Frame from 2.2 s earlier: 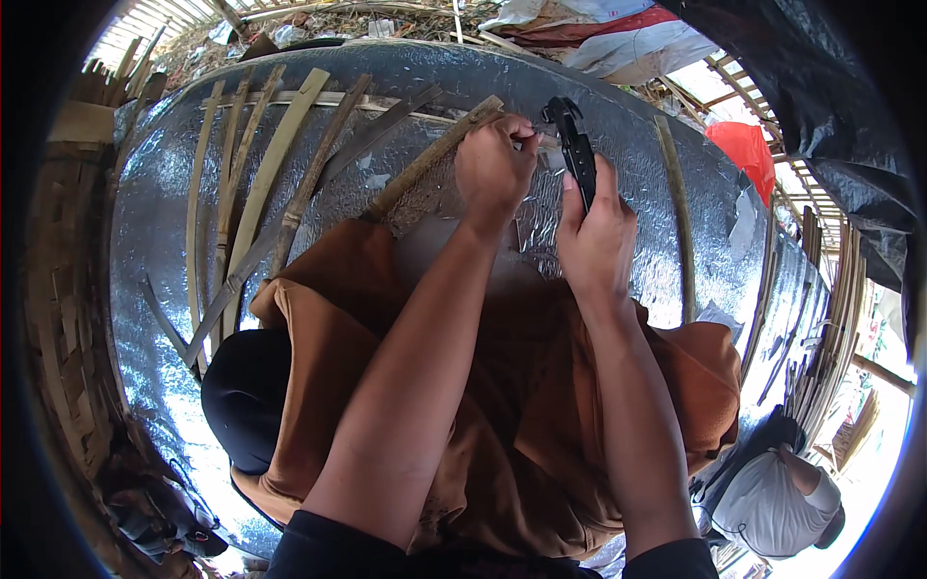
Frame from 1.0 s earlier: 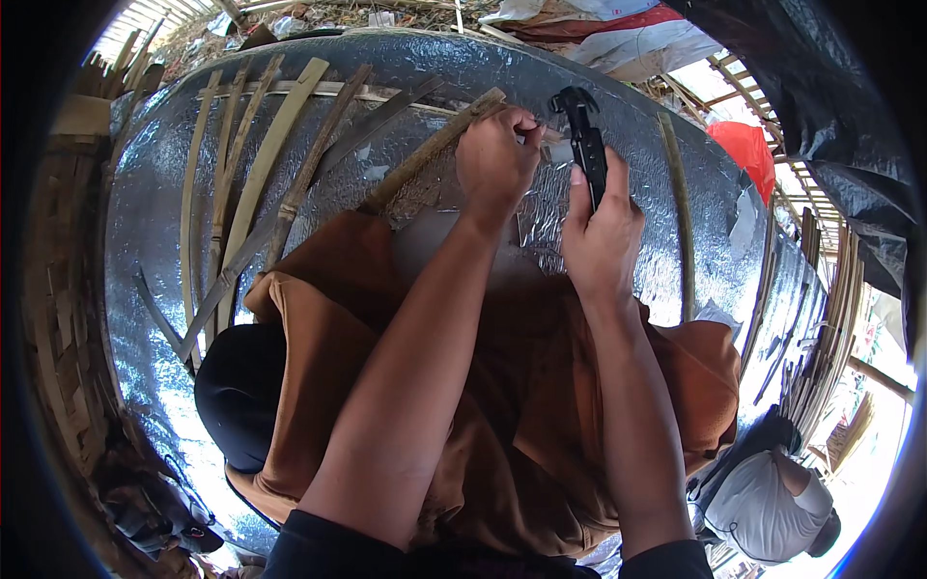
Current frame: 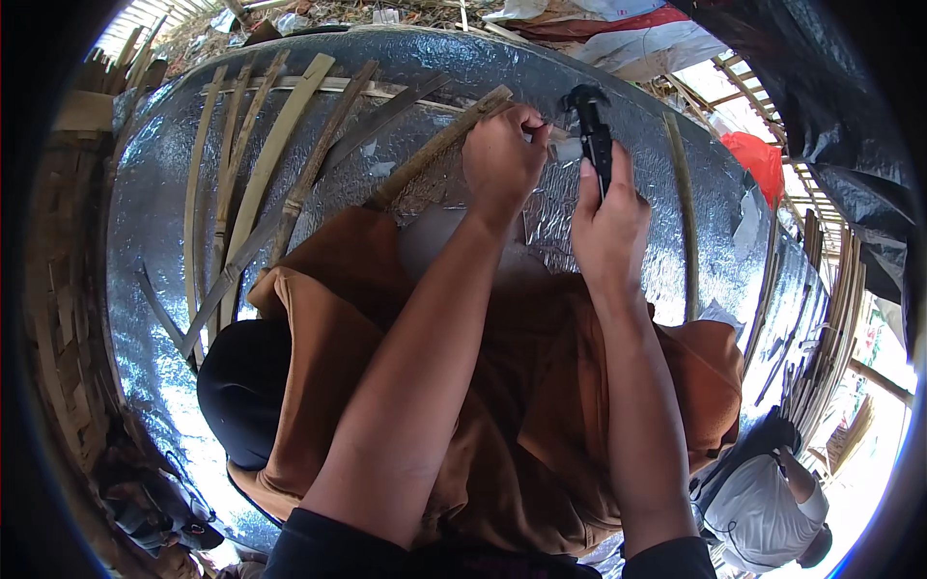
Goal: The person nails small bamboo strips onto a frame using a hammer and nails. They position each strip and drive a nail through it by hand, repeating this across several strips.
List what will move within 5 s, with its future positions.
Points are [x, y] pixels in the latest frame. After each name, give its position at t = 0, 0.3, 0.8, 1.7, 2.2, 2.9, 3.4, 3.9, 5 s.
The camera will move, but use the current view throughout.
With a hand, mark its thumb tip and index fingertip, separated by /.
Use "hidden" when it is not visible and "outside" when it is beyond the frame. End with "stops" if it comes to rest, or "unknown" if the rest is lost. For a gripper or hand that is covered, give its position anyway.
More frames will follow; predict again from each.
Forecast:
black multi-tool claw hammer: [595, 138] [610, 132] [583, 144] [590, 139] [610, 132] [601, 133] [589, 140] [581, 146] [570, 151]
right hand: [585, 168]/[606, 146] [600, 156]/[626, 128] [577, 173]/[603, 143] [585, 168]/[606, 138] [599, 157]/[617, 135] [591, 155]/[608, 133] [584, 163]/[598, 141] [577, 178]/[596, 151] [569, 182]/[595, 153]

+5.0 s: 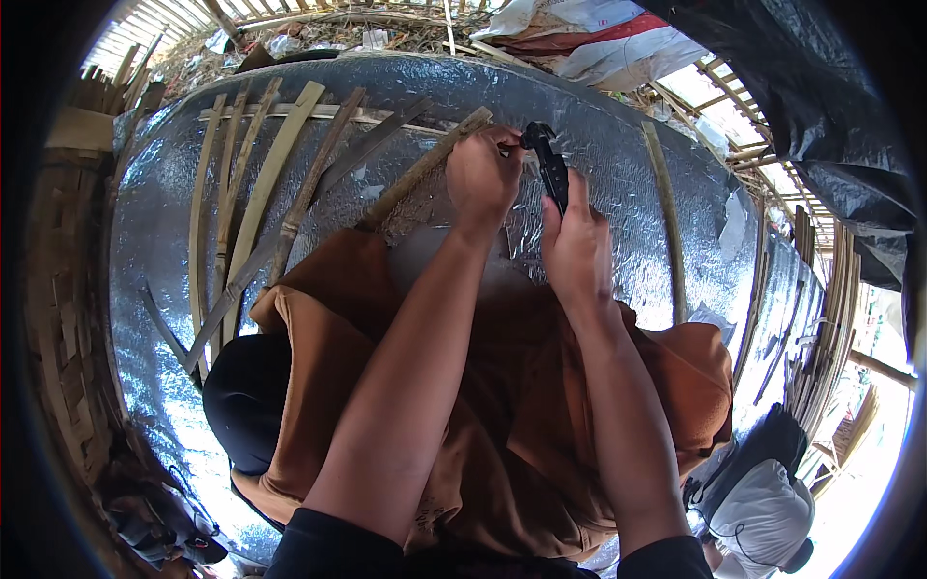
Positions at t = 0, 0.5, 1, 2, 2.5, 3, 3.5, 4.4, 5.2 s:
black multi-tool claw hammer: [550, 165] [549, 163] [553, 160] [571, 149] [585, 142] [612, 146] [595, 141] [651, 144] [748, 273]
small metal nail: hidden hidden hidden [530, 140] [531, 140] [528, 140] [522, 137] [473, 158] hidden
left hand: [523, 143]/[514, 138] [522, 147]/[513, 144] [523, 149]/[512, 144] [528, 145]/[515, 140] [529, 144]/[516, 136] [527, 144]/[513, 138] [522, 142]/[507, 136] [470, 166]/[463, 156] [502, 177]/[505, 180]
right hand: [551, 196]/[575, 166] [548, 198]/[572, 165] [557, 189]/[584, 159] [560, 188]/[588, 155] [570, 174]/[597, 142] [597, 165]/[606, 158] [584, 160]/[592, 155] [639, 152]/[628, 159] [744, 287]/[724, 286]

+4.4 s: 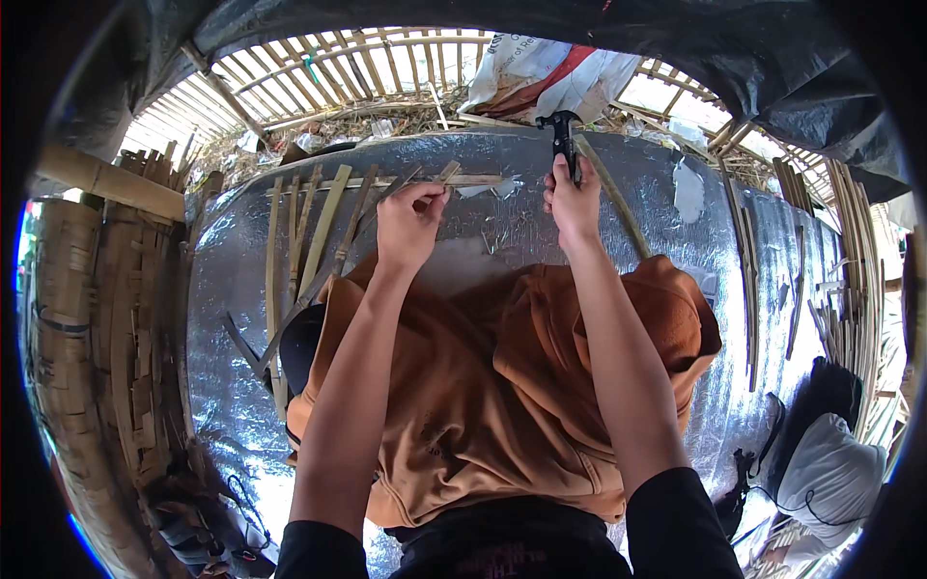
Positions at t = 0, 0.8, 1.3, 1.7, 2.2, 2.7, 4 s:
black multi-tool claw hammer: [565, 146] [641, 193] [563, 167] [560, 194] [556, 194] [552, 193] [559, 189]
small metal nail: [448, 190] hidden hidden [483, 183] [484, 178] [482, 176] hidden
left hand: [446, 194]/[442, 190] [464, 195]/[468, 197] [451, 192]/[451, 190] [478, 185]/[477, 176] [480, 180]/[479, 174] [479, 179]/[469, 166] unknown
right hand: [556, 155]/[555, 163] [638, 202]/[632, 212] [559, 167]/[557, 176] [552, 200]/[554, 201] [550, 202]/[551, 203] [544, 203]/[546, 203] [555, 197]/[552, 198]

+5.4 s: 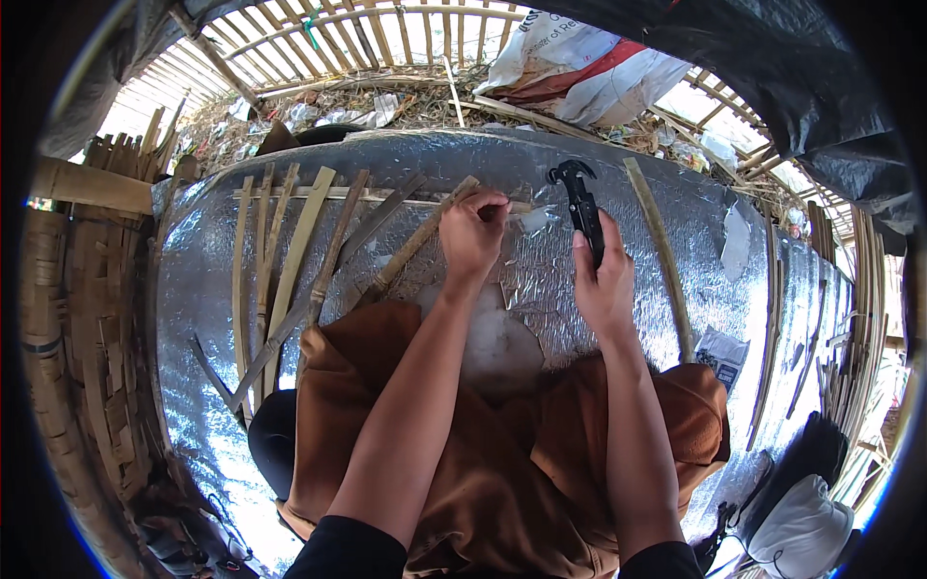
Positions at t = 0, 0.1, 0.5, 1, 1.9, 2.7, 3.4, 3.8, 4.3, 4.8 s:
black multi-tool claw hammer: [582, 208] [571, 211] [550, 218] [542, 216] [544, 223] [550, 216] [544, 221] [547, 216] [548, 213] [545, 222]
right hand: [578, 235]/[592, 210] [569, 239]/[583, 213] [551, 246]/[565, 214] [543, 249]/[560, 215] [543, 254]/[562, 221] [544, 250]/[567, 218] [542, 253]/[564, 218] [541, 252]/[564, 217] [543, 245]/[567, 207] [544, 254]/[562, 222]

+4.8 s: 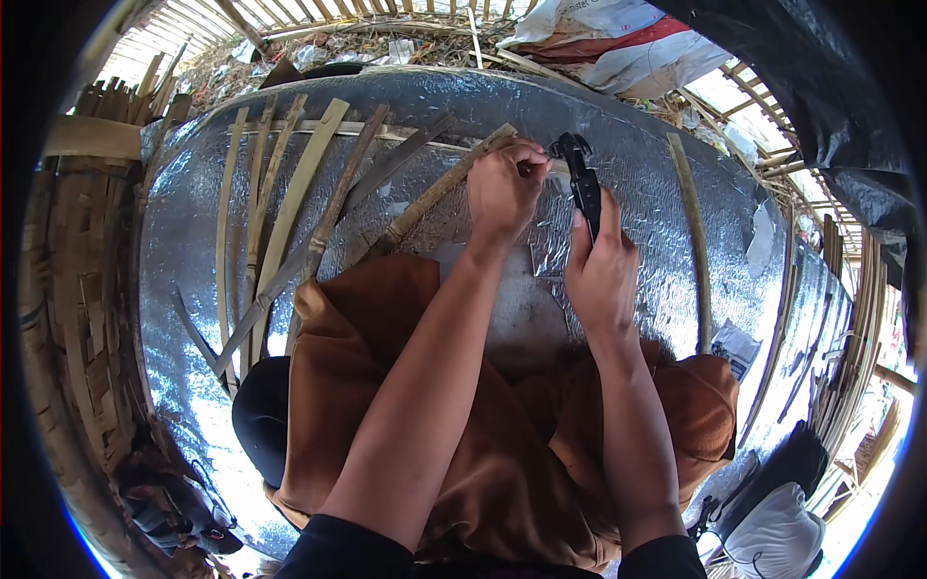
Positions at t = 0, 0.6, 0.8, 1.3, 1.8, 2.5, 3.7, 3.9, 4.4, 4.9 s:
black multi-tool claw hammer: [584, 184] [609, 171] [591, 177] [608, 171] [585, 181] [582, 184] [573, 183] [603, 169] [586, 184] [610, 176]
right hand: [578, 219]/[601, 186] [587, 210]/[618, 179] [584, 215]/[608, 184] [591, 211]/[624, 180] [577, 221]/[605, 189] [576, 221]/[601, 192] [572, 222]/[595, 189] [590, 208]/[617, 181] [580, 223]/[605, 190] [596, 214]/[626, 182]

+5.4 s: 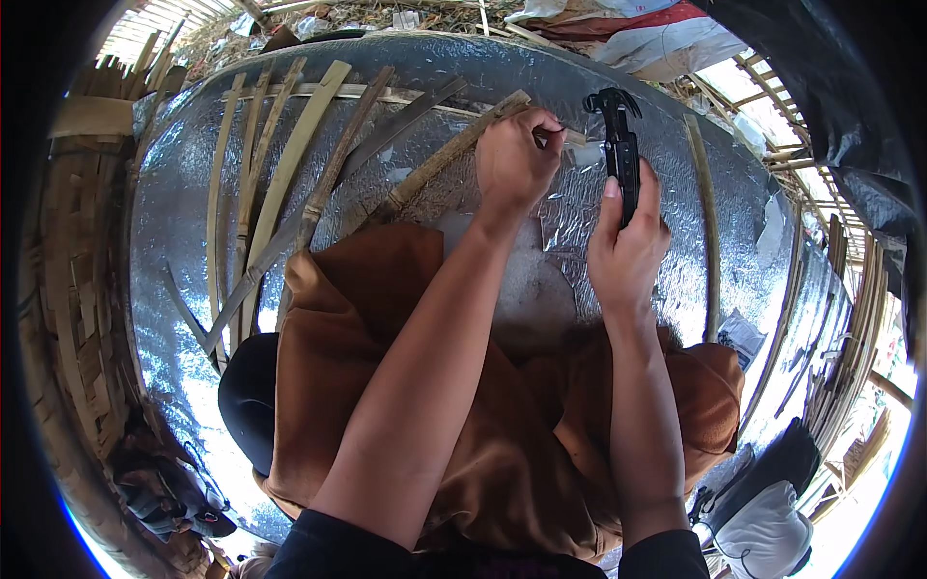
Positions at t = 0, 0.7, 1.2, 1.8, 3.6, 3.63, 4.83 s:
black multi-tool claw hammer: [621, 151] [598, 158] [597, 157] [614, 155] [617, 153] [624, 148] [629, 147]
right hand: [610, 187]/[634, 160] [595, 190]/[612, 165] [595, 190]/[613, 163] [603, 190]/[628, 158] [591, 197]/[617, 167] [596, 194]/[624, 164] [610, 184]/[636, 158]

